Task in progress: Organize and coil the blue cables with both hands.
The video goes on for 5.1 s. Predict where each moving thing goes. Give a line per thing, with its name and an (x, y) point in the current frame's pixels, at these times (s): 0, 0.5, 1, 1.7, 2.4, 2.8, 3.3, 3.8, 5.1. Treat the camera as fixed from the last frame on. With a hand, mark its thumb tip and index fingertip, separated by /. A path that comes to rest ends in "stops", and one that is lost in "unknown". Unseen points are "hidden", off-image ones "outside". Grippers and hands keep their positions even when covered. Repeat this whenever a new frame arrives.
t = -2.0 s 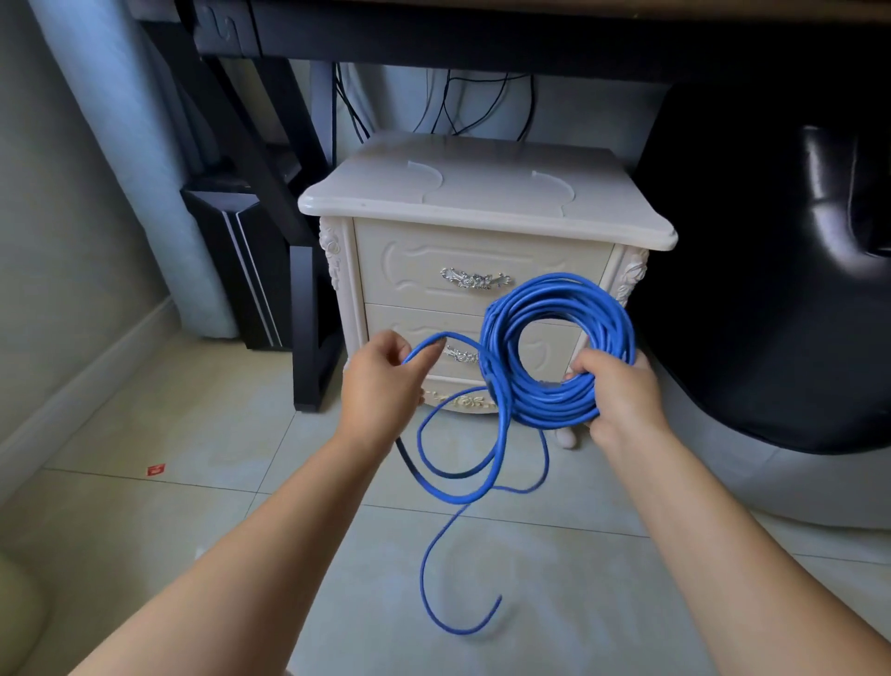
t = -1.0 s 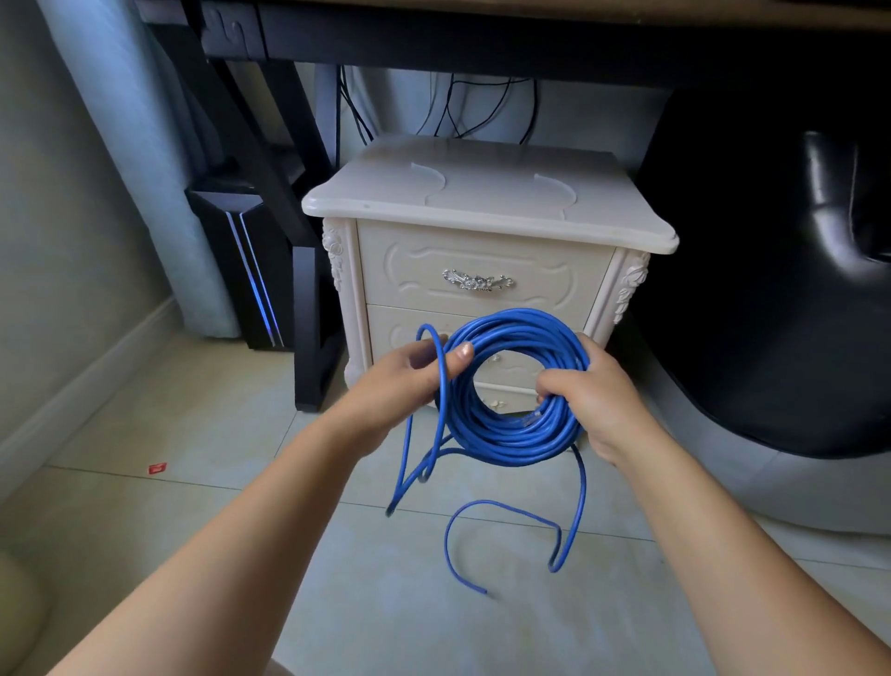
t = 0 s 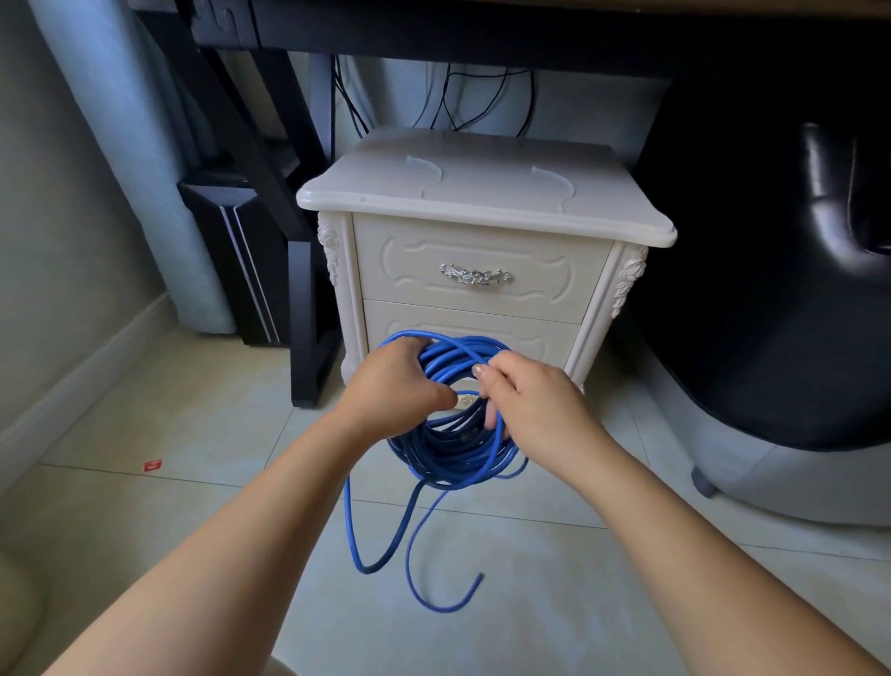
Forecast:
blue cable coil: (452, 411) (442, 371) (459, 376) (465, 313) (462, 390) (461, 379) (461, 355) (467, 396) (464, 404)
left hand: (447, 394)/(446, 372) (412, 373)/(411, 343) (431, 372)/(431, 340) (446, 345)/(438, 319) (453, 385)/(460, 278) (437, 365)/(444, 311) (435, 356)/(429, 329) (457, 395)/(475, 308) (450, 395)/(458, 323)
right hand: (477, 364)/(488, 399) (548, 337)/(543, 343) (483, 356)/(494, 339) (464, 346)/(476, 334) (482, 389)/(484, 351) (469, 361)/(492, 303) (477, 362)/(499, 334) (474, 391)/(457, 333) (475, 390)/(463, 343)

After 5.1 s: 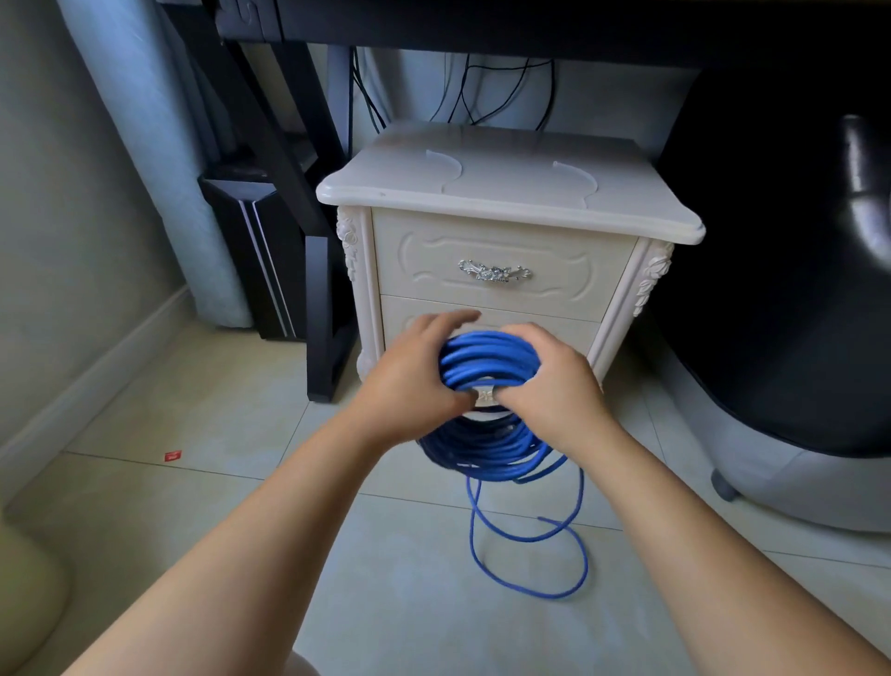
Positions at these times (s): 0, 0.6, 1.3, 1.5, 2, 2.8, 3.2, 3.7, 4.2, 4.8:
blue cable coil: (486, 403) (481, 376) (479, 354) (489, 357) (487, 399) (482, 351) (488, 385) (492, 386) (485, 357) (496, 396)
left hand: (472, 393)/(480, 320) (452, 371)/(443, 354) (452, 363)/(449, 343) (464, 361)/(452, 312) (464, 382)/(477, 344) (460, 359)/(458, 343) (474, 384)/(468, 303) (466, 375)/(467, 331) (459, 361)/(449, 344) (481, 378)/(475, 301)
right hand: (496, 389)/(486, 341) (498, 349)/(517, 317) (490, 379)/(503, 353) (510, 375)/(525, 348) (498, 387)/(494, 328) (498, 373)/(514, 343) (506, 389)/(504, 334) (494, 378)/(503, 322) (505, 361)/(513, 340) (513, 391)/(504, 341)

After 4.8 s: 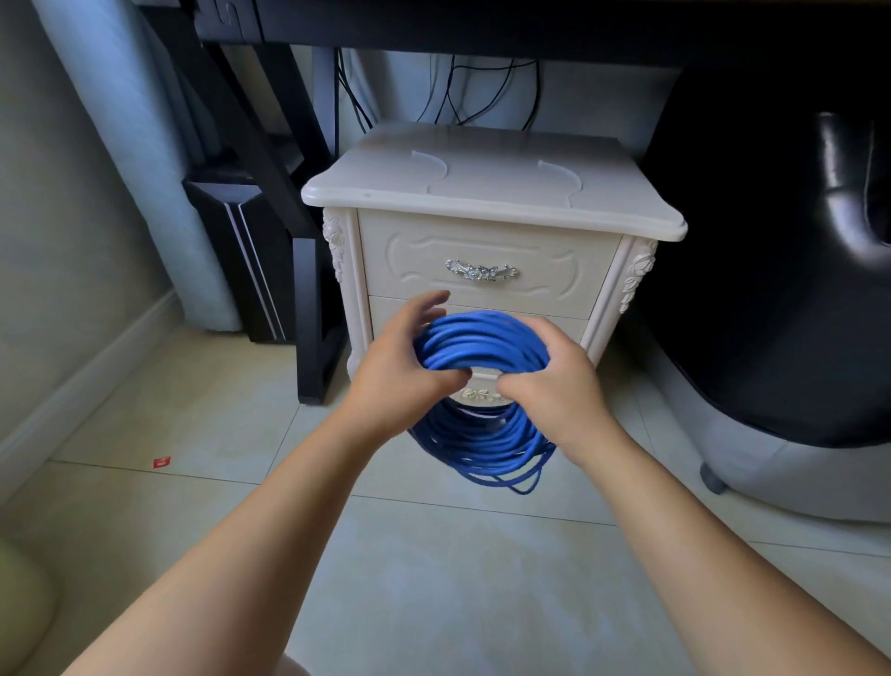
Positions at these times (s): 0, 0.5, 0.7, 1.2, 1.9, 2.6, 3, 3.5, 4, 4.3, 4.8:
blue cable coil: (482, 394) (476, 389) (474, 380) (471, 355) (482, 393) (485, 386) (469, 355) (489, 356) (484, 409) (487, 404) (469, 356)
left hand: (466, 377)/(460, 301) (448, 374)/(450, 346) (441, 368)/(439, 348) (438, 366)/(431, 354) (460, 380)/(461, 311) (453, 380)/(452, 351) (439, 364)/(430, 346) (470, 356)/(458, 335) (463, 407)/(473, 360) (463, 396)/(473, 351) (439, 362)/(428, 343)
right hand: (498, 389)/(488, 339) (483, 367)/(489, 320) (487, 362)/(495, 320) (491, 348)/(516, 320) (501, 387)/(491, 336) (491, 364)/(504, 304) (486, 352)/(509, 319) (515, 365)/(528, 326) (495, 395)/(483, 329) (481, 388)/(493, 320) (488, 368)/(500, 335)

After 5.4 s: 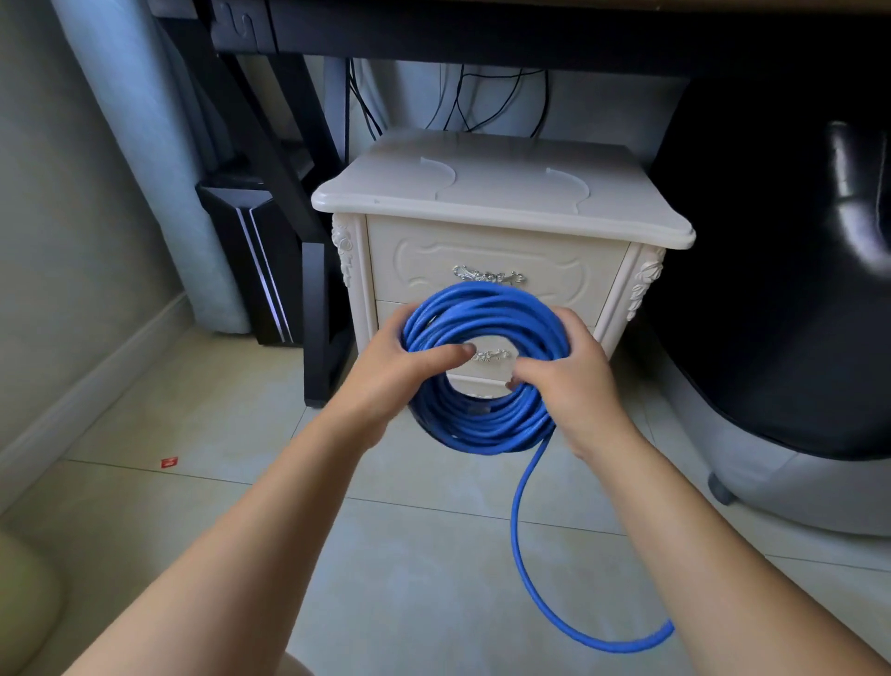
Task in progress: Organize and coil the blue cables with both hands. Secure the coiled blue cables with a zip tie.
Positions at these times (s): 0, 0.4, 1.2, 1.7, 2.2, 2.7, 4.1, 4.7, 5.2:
blue cable coil: (484, 368) (478, 404) (475, 352) (485, 380) (476, 406) (482, 361) (468, 406) (476, 361) (468, 352)
left hand: (472, 359)/(455, 316) (459, 394)/(463, 353) (449, 358)/(435, 345) (474, 371)/(461, 314) (462, 401)/(474, 361) (455, 362)/(448, 341) (453, 396)/(449, 373) (454, 357)/(442, 345) (447, 348)/(434, 336)
right hand: (510, 374)/(514, 323) (495, 388)/(481, 330) (497, 361)/(511, 339) (506, 372)/(511, 325) (487, 391)/(484, 337) (496, 361)/(520, 334) (479, 375)/(487, 290) (596, 217)/(586, 191) (573, 226)/(560, 188)

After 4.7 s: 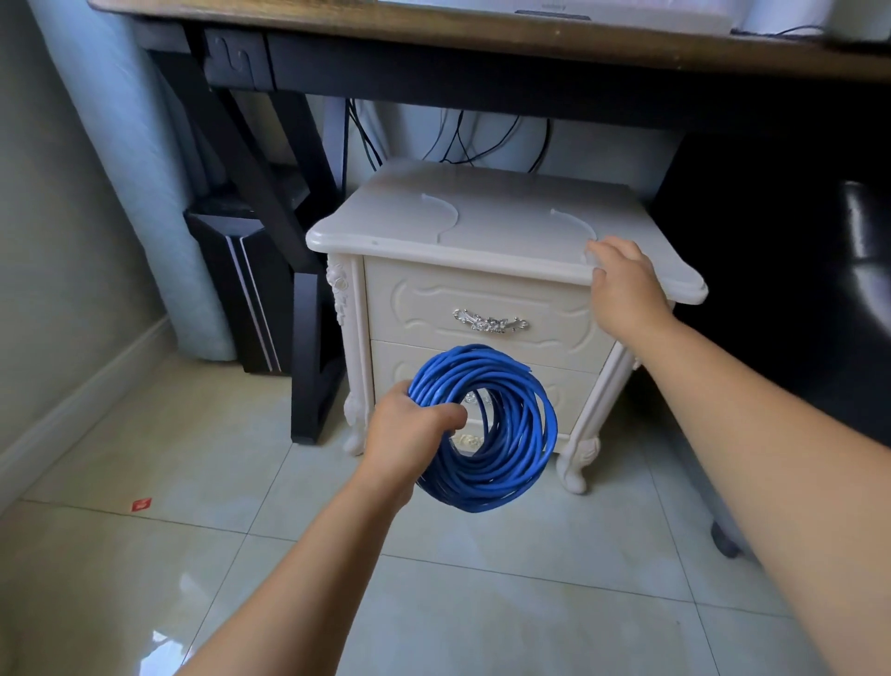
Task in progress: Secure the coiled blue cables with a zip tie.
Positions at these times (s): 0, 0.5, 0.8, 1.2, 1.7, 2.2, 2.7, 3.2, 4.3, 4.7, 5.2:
blue cable coil: (480, 426) (471, 416) (468, 417) (464, 417) (455, 413) (425, 420) (464, 444) (468, 442) (474, 428) (472, 426) (468, 433)
white zip tie: (583, 223) (571, 226) (527, 238) (547, 211) (528, 248) (498, 413) (472, 430) (466, 431) (498, 400) (498, 390) (502, 382)
left hand: (456, 421)/(443, 407) (448, 411)/(435, 398) (445, 411)/(431, 399) (440, 412)/(427, 398) (429, 405)/(420, 399) (401, 415)/(395, 410) (447, 440)/(441, 429) (460, 447)/(427, 368) (472, 438)/(446, 333) (467, 429)/(442, 336) (499, 426)/(462, 353)
right hand: (607, 269)/(595, 241) (581, 275)/(567, 235) (575, 272)/(565, 274) (592, 267)/(560, 260) (553, 236)/(546, 229) (557, 313)/(538, 311) (499, 387)/(479, 400) (492, 404)/(468, 404) (507, 395)/(500, 363) (494, 397)/(509, 345) (498, 394)/(492, 382)

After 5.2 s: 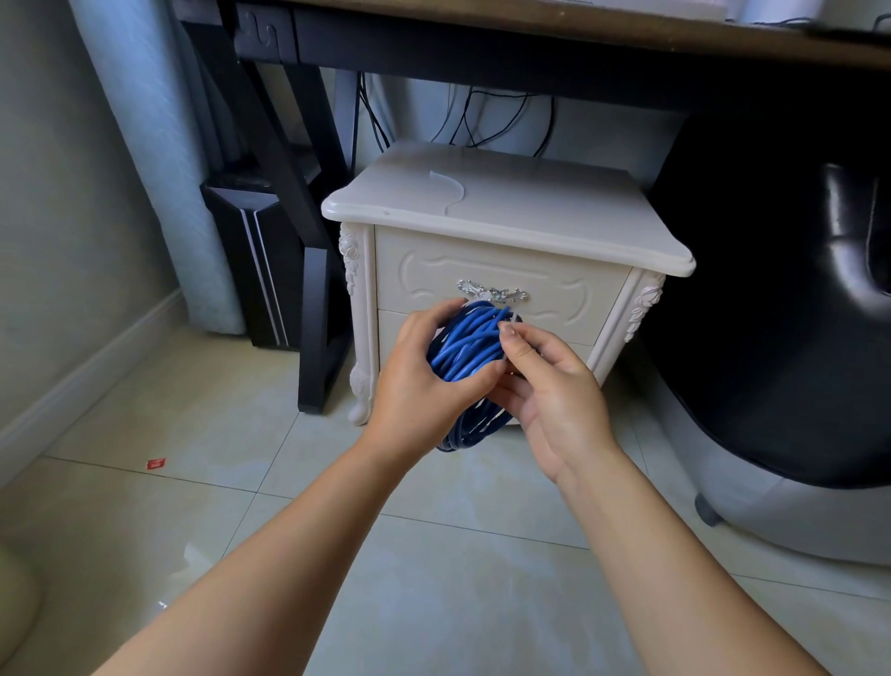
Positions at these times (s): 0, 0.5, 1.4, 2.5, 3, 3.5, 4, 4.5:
blue cable coil: (472, 372) (485, 379) (481, 388) (484, 395) stops
white zip tie: (504, 325) (500, 324) (468, 340) (497, 333) stops
left hand: (500, 366)/(469, 302) (498, 362)/(493, 304) (464, 338)/(447, 294) (489, 370)/(480, 307) (497, 369)/(490, 318) (493, 366)/(482, 308) (497, 369)/(489, 313) (502, 370)/(500, 318)
right hand: (500, 338)/(495, 328) (498, 346)/(497, 325) (485, 351)/(481, 335) (497, 342)/(496, 348) (498, 337)/(495, 343) (498, 347)/(496, 353) (500, 346)/(498, 352) (497, 339)/(495, 348)

